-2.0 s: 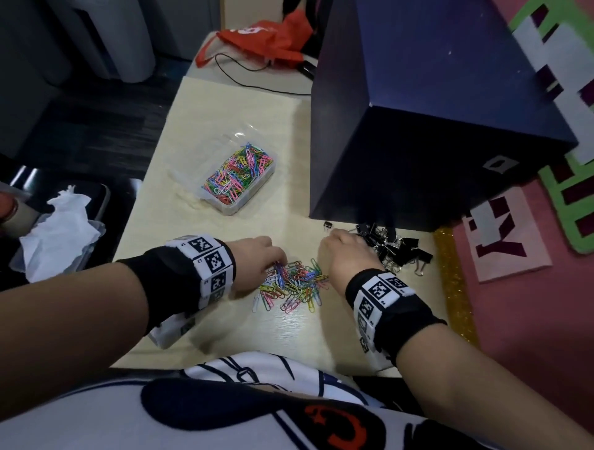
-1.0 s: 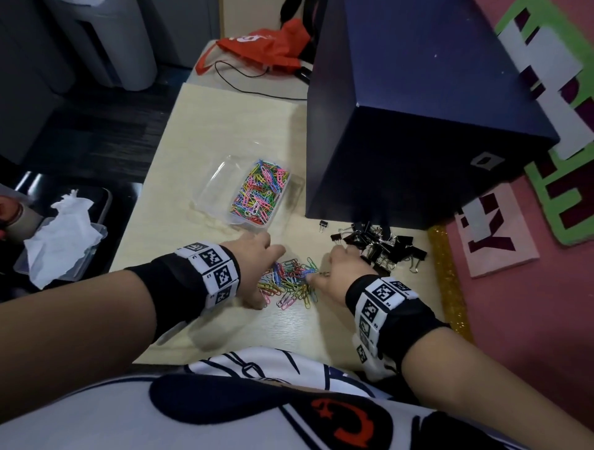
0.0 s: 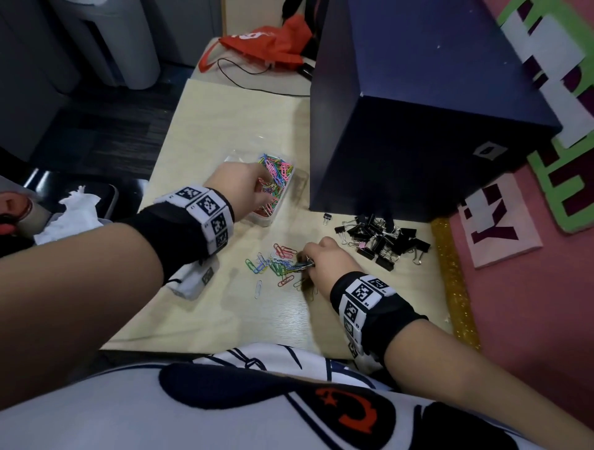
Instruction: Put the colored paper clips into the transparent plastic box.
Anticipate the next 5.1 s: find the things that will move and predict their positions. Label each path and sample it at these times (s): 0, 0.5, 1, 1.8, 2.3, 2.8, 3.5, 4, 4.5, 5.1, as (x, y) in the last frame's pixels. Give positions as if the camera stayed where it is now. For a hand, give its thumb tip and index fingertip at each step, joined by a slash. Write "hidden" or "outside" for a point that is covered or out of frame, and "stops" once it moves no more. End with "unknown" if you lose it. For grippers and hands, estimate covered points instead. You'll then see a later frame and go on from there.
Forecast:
left hand: (271, 193)/(270, 178) (267, 227)/(260, 224) (258, 263)/(265, 261) (265, 256)/(265, 253) (277, 244)/(275, 244) (249, 207)/(252, 207) (261, 243)/(263, 235) (262, 270)/(267, 252) (265, 261)/(266, 258) (266, 282)/(252, 259)
right hand: (319, 266)/(304, 256) (313, 261)/(304, 257) (279, 204)/(273, 191) (300, 280)/(304, 250) (304, 261)/(292, 254) (283, 210)/(286, 207) (317, 231)/(303, 224) (306, 254)/(290, 246) (298, 266)/(293, 249) (295, 230)/(296, 231)

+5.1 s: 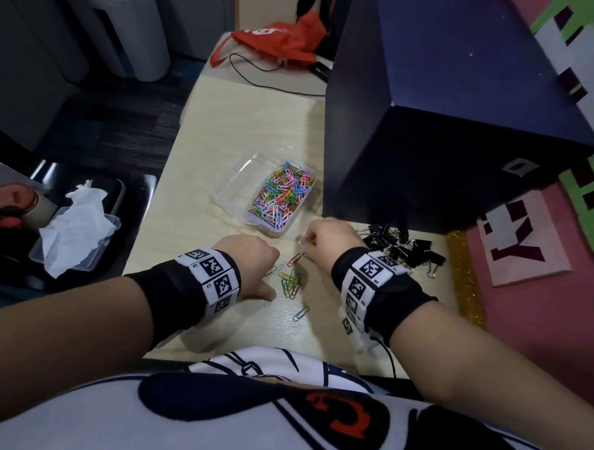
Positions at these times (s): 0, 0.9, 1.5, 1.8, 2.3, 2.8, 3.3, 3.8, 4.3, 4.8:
bunch of colored paper clips: (290, 279) (286, 276) (291, 277) (291, 277) (291, 277) (291, 277) (291, 277) (291, 277) (291, 277) (277, 272)
left hand: (276, 291)/(262, 266) (262, 264)/(256, 261) (265, 202)/(273, 193) (266, 267)/(273, 260) (258, 261)/(260, 264) (248, 271)/(250, 266) (241, 268)/(245, 266) (272, 249)/(271, 245) (286, 255)/(297, 252) (270, 268)/(268, 263)
right hand: (308, 239)/(308, 239) (305, 270)/(294, 261) (298, 201)/(285, 187) (329, 273)/(309, 250) (321, 268)/(316, 260) (301, 241)/(305, 241) (313, 259)/(316, 248) (316, 270)/(313, 261) (343, 268)/(347, 265) (310, 266)/(303, 257)

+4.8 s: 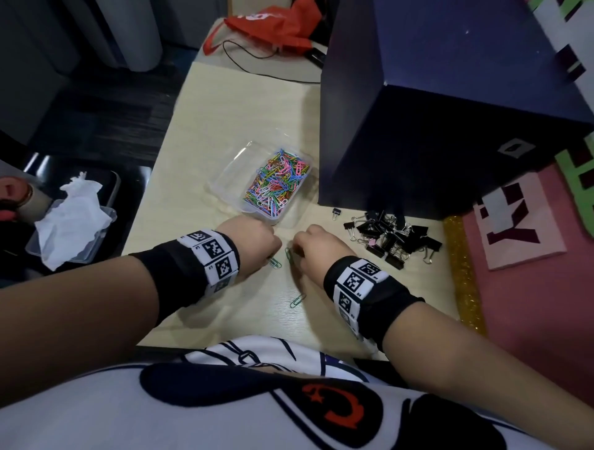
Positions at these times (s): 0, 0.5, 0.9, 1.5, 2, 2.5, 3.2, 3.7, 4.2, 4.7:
transparent plastic box: (262, 181) (262, 181) (262, 181) (262, 181) (262, 181) (262, 181) (262, 181) (262, 181) (264, 178) (266, 205)
bunch of colored paper clips: (273, 259) (272, 216) (272, 175) hidden hidden hidden hidden hidden hidden hidden
left hand: (267, 255)/(265, 251) (272, 235)/(270, 238) (271, 177)/(277, 170) (244, 248)/(248, 249) (248, 247)/(249, 248) (263, 188)/(265, 190) (273, 252)/(273, 248) (276, 239)/(273, 236) (251, 194)/(247, 193) (235, 202)/(240, 195)
right hand: (306, 253)/(299, 244) (297, 233)/(297, 231) (304, 207)/(308, 197) (279, 257)/(293, 246) (288, 255)/(289, 249) (292, 192)/(292, 190) (306, 273)/(311, 264) (319, 258)/(321, 249) (318, 229)/(309, 227) (302, 212)/(288, 197)

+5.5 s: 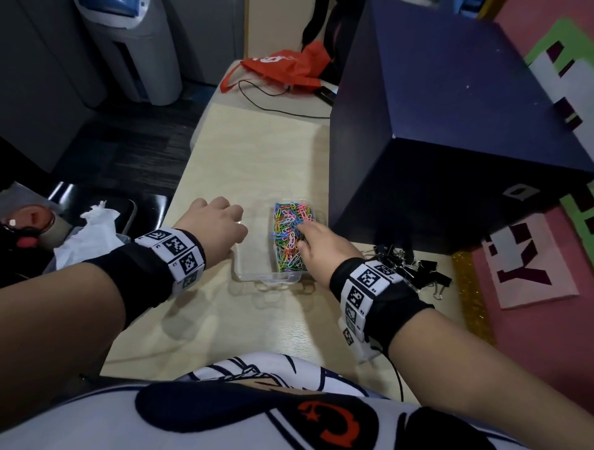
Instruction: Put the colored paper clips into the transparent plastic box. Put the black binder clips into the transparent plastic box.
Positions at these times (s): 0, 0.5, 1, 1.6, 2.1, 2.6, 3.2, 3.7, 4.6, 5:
transparent plastic box: (276, 241) (272, 235) (280, 219) (279, 226) stops
bunch of black binder clips: (412, 268) (403, 269) (349, 288) (365, 298) (334, 280) (320, 278) (330, 283) stops
black binder clip: hidden hidden hidden hidden hidden hidden (336, 302) (336, 302) (356, 278) (343, 251)
left hand: (237, 252)/(244, 237) (268, 273)/(249, 255) (306, 251)/(298, 231) (300, 297)/(320, 275) (284, 285)/(304, 272) (283, 236)/(292, 221) (296, 277)/(305, 270) (283, 297)/(284, 283) (299, 322)/(313, 288) (297, 300)/(302, 286)
right hand: (299, 239)/(297, 224) (373, 263)/(391, 244) (337, 295)/(342, 264) (364, 288)/(379, 262) (335, 296)/(334, 273) (334, 289)/(337, 267) (340, 257)/(339, 250) (342, 284)/(353, 252) (356, 282)/(354, 269) (336, 257)/(335, 241)

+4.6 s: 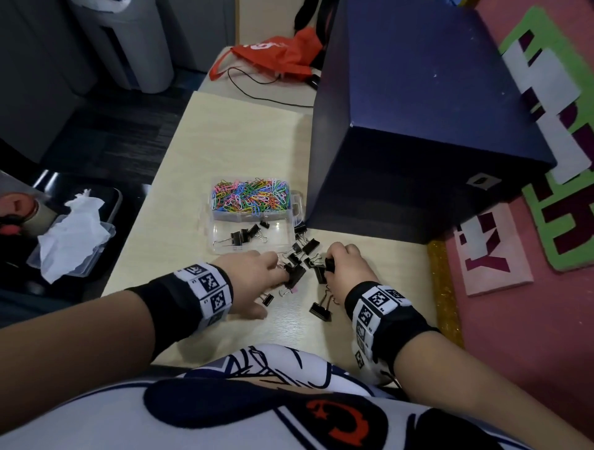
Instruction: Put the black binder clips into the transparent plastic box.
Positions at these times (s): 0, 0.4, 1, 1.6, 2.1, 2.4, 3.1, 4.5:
black binder clip: (329, 265) (314, 239) (282, 238) (282, 238) (282, 238) (282, 238) (282, 238) hidden
left hand: (270, 307)/(286, 274) (269, 286)/(275, 272) (270, 265)/(270, 257) (238, 285)/(259, 277) (269, 278)/(278, 273) (271, 242)/(280, 230) (274, 284)/(281, 276) (255, 273)/(262, 268)
right hand: (329, 269)/(327, 256) (307, 244)/(307, 229) (315, 265)/(294, 235) (307, 249)/(297, 242) (314, 280)/(312, 252) (320, 279)/(320, 263) (312, 244)/(310, 242) (305, 270)/(301, 254)

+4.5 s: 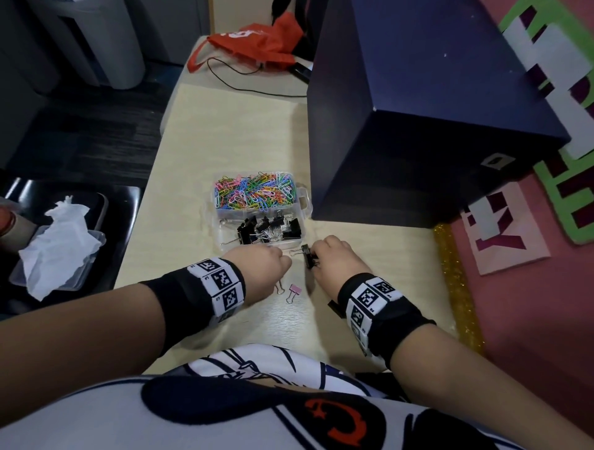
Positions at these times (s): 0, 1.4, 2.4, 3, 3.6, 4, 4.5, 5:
bunch of black binder clips: (310, 258) (320, 267) (321, 260) (320, 266) (321, 257) (322, 255) (324, 259) (291, 224)
left hand: (269, 271)/(274, 266) (268, 288)/(285, 276) (292, 276)/(317, 258) (256, 279)/(270, 270) (269, 237)/(271, 222) (275, 277)/(299, 255) (263, 274)/(280, 264) (258, 272)/(265, 268)
right hand: (319, 264)/(312, 248) (316, 277)/(337, 257) (323, 274)/(329, 261) (316, 274)/(317, 270) (316, 264)/(317, 264) (319, 264)/(316, 242) (332, 264)/(318, 255) (295, 227)/(301, 198)

